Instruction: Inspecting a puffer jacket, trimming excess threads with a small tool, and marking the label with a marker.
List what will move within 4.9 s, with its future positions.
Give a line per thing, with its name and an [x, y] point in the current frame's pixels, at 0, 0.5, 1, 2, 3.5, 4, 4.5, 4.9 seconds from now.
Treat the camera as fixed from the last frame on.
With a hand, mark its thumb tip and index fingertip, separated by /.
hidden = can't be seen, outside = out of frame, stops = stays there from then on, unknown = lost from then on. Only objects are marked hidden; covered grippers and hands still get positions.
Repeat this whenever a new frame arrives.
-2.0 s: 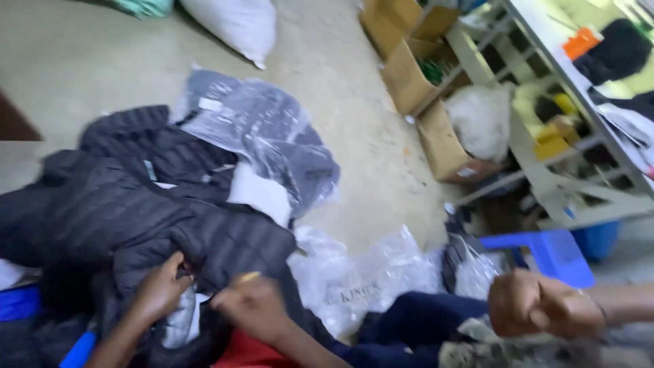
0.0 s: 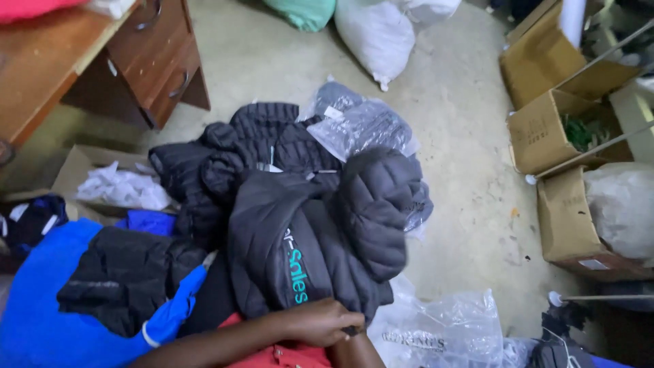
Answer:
black puffer jacket with After-Sales lettering: [312, 245] [323, 250] [314, 259] [279, 245] [298, 246] [304, 242] [302, 236] [300, 247]
small purple thread snips: hidden hidden hidden hidden hidden [234, 253] [314, 289] [292, 283]
left hand: [340, 332]/[350, 330] [337, 331]/[346, 322] [269, 234]/[267, 225] [255, 187]/[242, 164] unknown

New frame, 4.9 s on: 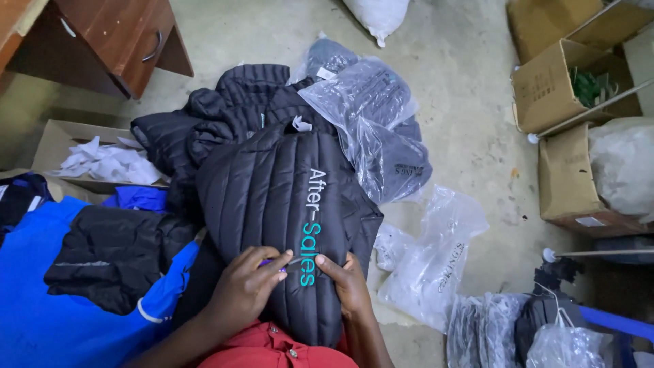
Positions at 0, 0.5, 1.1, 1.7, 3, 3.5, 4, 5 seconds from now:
small purple thread snips: [278, 263] [279, 264] [278, 262] [278, 262] [279, 276] [281, 276] [278, 275] [277, 269]
left hand: [283, 277]/[290, 255] [283, 278]/[292, 257] [283, 275]/[293, 259] [281, 272]/[290, 257] [288, 291]/[297, 273] [286, 286]/[294, 272] [286, 283]/[293, 271] [283, 276]/[290, 256]

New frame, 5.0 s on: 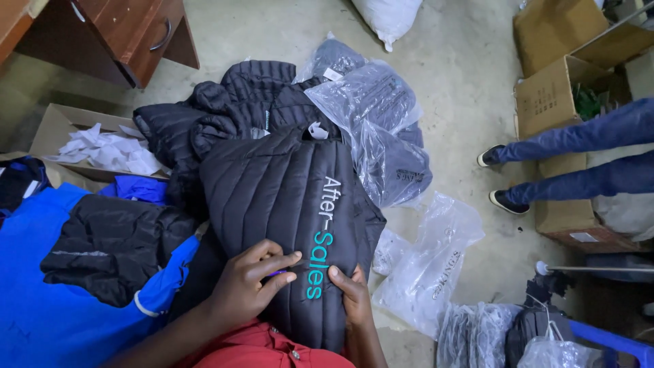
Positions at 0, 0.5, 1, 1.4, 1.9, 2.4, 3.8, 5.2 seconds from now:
small purple thread snips: [284, 271] [286, 267] [285, 268] [283, 268] [283, 265] [277, 261] [282, 262] [282, 257]
left hand: [290, 278]/[299, 258] [290, 276]/[298, 259] [286, 277]/[297, 259] [290, 277]/[298, 259] [285, 273]/[294, 266] [285, 270]/[294, 256] stops
right hand: [333, 271]/[328, 250] [332, 271]/[329, 250] [332, 271]/[329, 252] [333, 270]/[328, 253] [331, 271]/[325, 251] [330, 272]/[321, 253] [324, 280]/[318, 259] [321, 284]/[314, 261]

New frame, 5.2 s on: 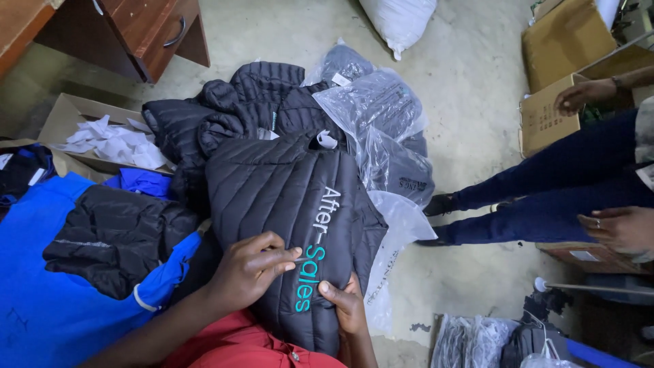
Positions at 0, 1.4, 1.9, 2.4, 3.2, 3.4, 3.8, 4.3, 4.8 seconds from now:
small purple thread snips: [286, 257] [290, 234] [289, 237] [287, 232] [286, 225] stops
left hand: [290, 265]/[299, 254] [298, 252]/[311, 234] [297, 253]/[309, 241] [296, 248]/[308, 236] [295, 242]/[304, 226] stops
right hand: [322, 286]/[316, 262] [336, 249]/[326, 237] [332, 252]/[324, 235] [329, 253]/[322, 236] [327, 252]/[320, 237] stops

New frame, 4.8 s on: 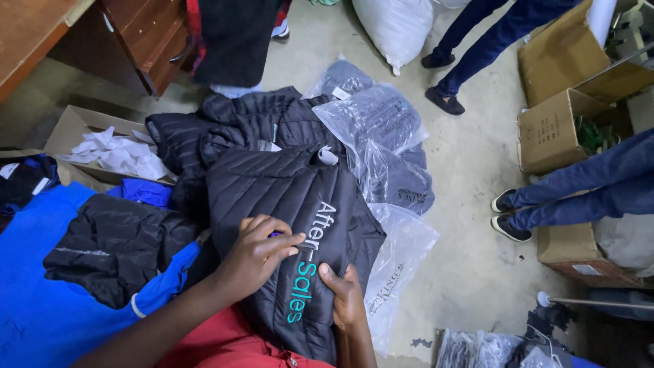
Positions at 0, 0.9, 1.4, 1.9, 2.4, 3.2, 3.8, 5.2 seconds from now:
small purple thread snips: [284, 239] [284, 237] [285, 237] [282, 236] [283, 237] [313, 295] [288, 250] [286, 254]
left hand: [292, 253]/[303, 242] [291, 254]/[303, 243] [292, 254]/[303, 245] [289, 253]/[300, 243] [292, 254]/[302, 246] [314, 304]/[323, 294] [296, 267]/[306, 248] [292, 273]/[305, 255]
right hand: [322, 269]/[315, 253] [320, 270]/[313, 254] [320, 271]/[312, 255] [317, 273]/[309, 255] [317, 274]/[309, 256] [324, 245]/[323, 232] [327, 253]/[322, 242] [327, 258]/[325, 242]

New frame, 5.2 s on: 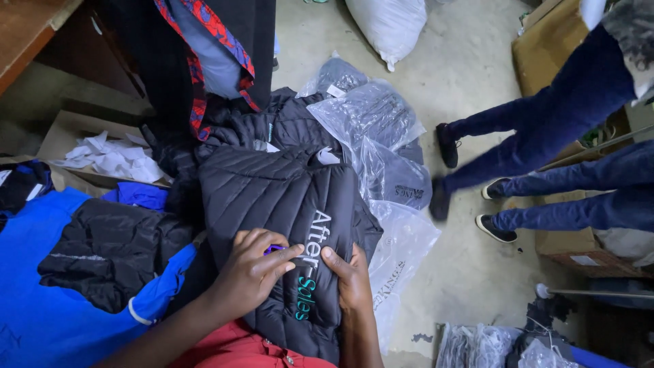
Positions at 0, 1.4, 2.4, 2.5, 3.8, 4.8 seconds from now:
right hand: [324, 254]/[322, 238] [322, 259]/[319, 245] [320, 265]/[314, 252] [320, 265]/[314, 251] [324, 277]/[322, 248] [325, 278]/[323, 252]

